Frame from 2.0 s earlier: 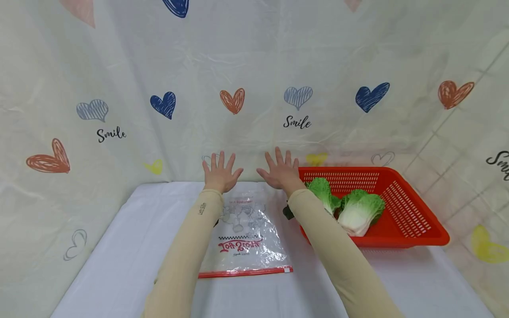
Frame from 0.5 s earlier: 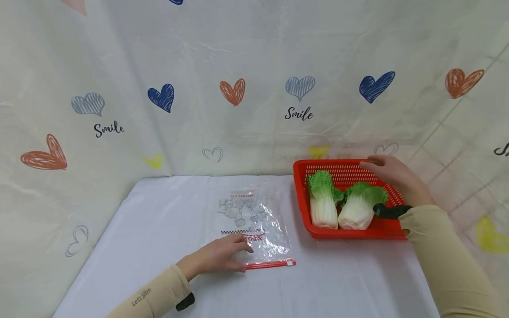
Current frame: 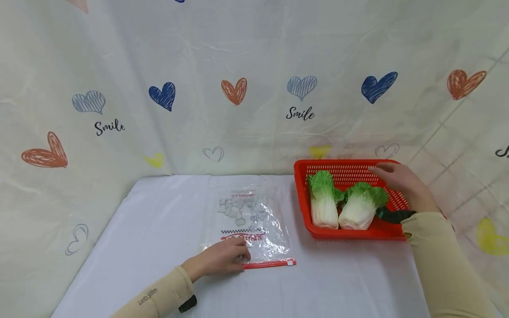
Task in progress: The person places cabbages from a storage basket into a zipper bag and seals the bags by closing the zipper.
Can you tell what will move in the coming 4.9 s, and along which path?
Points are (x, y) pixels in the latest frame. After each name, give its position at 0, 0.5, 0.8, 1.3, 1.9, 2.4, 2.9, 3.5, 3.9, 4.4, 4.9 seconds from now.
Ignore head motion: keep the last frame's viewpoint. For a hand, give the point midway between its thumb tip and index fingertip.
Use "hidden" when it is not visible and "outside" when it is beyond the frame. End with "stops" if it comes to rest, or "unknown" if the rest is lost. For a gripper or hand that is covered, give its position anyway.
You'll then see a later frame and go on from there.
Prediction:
clear zipper bag with red seal: (247, 226) (249, 224) (241, 210) (259, 192) (253, 185) (251, 169) (249, 181) (246, 182) (247, 186) stops
left hand: (253, 266) (254, 252) (256, 215) (267, 182) (249, 165) (230, 148) (231, 172) (233, 171) (238, 170) (250, 169) (254, 164)
right hand: (382, 166) (375, 166) (344, 164) (285, 180) (292, 179) (287, 175) (287, 182) (283, 173) stops

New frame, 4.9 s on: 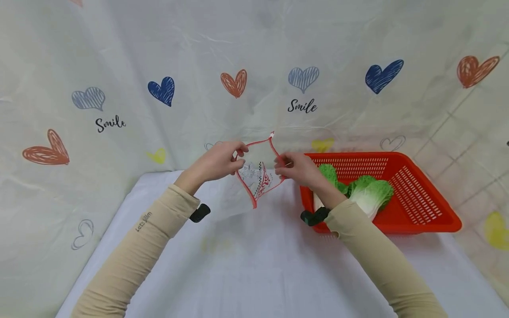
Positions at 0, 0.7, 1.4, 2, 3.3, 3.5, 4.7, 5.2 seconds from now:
clear zipper bag with red seal: (247, 184) (253, 188) stops
napa cabbage: (328, 185) (328, 185) (328, 185) (323, 194) (325, 168) (322, 172) (328, 174) (332, 163)
left hand: (254, 159) (262, 169) (266, 172) (265, 173) (267, 176) (268, 176) (268, 176) (268, 170)
right hand: (281, 168) (314, 150) (342, 167) (329, 179) (335, 152) (332, 157) (332, 169) (344, 153)

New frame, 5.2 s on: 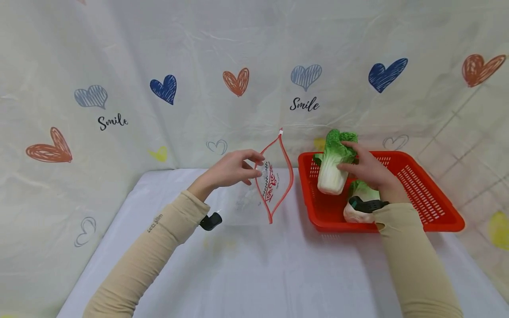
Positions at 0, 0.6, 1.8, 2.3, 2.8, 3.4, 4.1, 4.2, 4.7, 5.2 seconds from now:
clear zipper bag with red seal: (255, 189) (255, 188) (256, 187) (253, 186) (247, 187) (247, 183) (254, 177) (254, 176) (264, 169) (255, 176)
napa cabbage: (335, 163) (339, 133) (302, 136) (286, 149) (268, 162) (270, 163) (276, 160) (276, 160) (264, 172) (245, 192)
left hand: (270, 169) (269, 167) (270, 164) (267, 156) (263, 152) (262, 146) (265, 141) (264, 141) (241, 142) (236, 127)
right hand: (347, 152) (359, 126) (312, 138) (291, 154) (282, 169) (311, 151) (295, 167) (295, 166) (303, 143) (296, 140)

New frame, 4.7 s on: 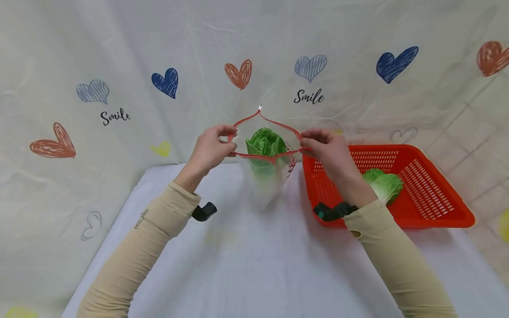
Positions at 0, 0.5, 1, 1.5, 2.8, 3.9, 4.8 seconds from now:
clear zipper bag with red seal: (266, 164) (258, 172) (246, 175) (253, 180) (262, 183) stops
napa cabbage: (266, 167) (248, 188) (235, 183) (240, 186) (245, 192) stops
napa cabbage: (380, 189) (380, 189) (380, 189) (380, 189) (380, 189) (380, 189) (367, 192)
left hand: (243, 137) (238, 121) (245, 136) (257, 147) (270, 147) (276, 151) (277, 152)
right hand: (307, 137) (299, 134) (287, 159) (286, 162) (313, 156) (396, 161) (380, 175)

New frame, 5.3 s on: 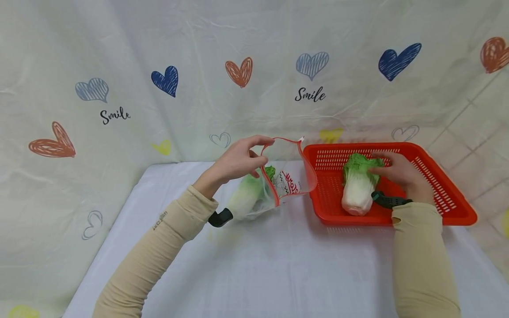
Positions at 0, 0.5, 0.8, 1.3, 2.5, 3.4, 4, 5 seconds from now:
napa cabbage: (360, 184) (365, 187) (366, 184) (365, 185) (341, 128) (286, 156) (280, 164) (274, 170)
left hand: (277, 151) (277, 152) (277, 151) (279, 152) (276, 149) (272, 144) (269, 144) (266, 144)
right hand: (376, 164) (385, 175) (371, 175) (367, 178) (350, 130) (289, 168) (289, 175) (295, 176)

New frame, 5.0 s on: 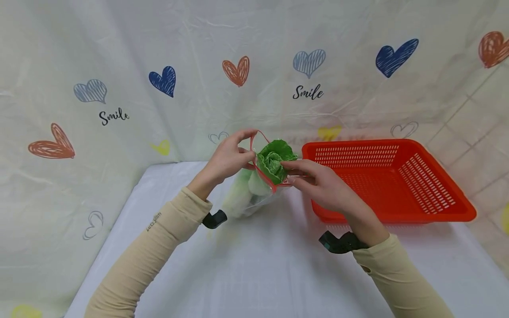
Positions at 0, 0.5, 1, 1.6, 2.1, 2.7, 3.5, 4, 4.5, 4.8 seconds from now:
clear zipper bag with red seal: (255, 182) (256, 182) (256, 181) (256, 182) (252, 180) (255, 184) (260, 176) (266, 179) (266, 171) (266, 176)
napa cabbage: (239, 194) (238, 194) (237, 194) (234, 192) (235, 193) (235, 194) (249, 185) (258, 194) (259, 189) (257, 193)
napa cabbage: (270, 168) (268, 169) (270, 168) (265, 172) (262, 175) (256, 193) (251, 187) (264, 185) (266, 174) (265, 180)
left hand: (263, 143) (265, 144) (266, 144) (267, 146) (260, 146) (271, 154) (259, 140) (246, 142) (242, 134) (242, 136)
right hand: (292, 174) (291, 166) (292, 163) (279, 167) (286, 162) (273, 197) (297, 158) (304, 136) (308, 129) (307, 144)

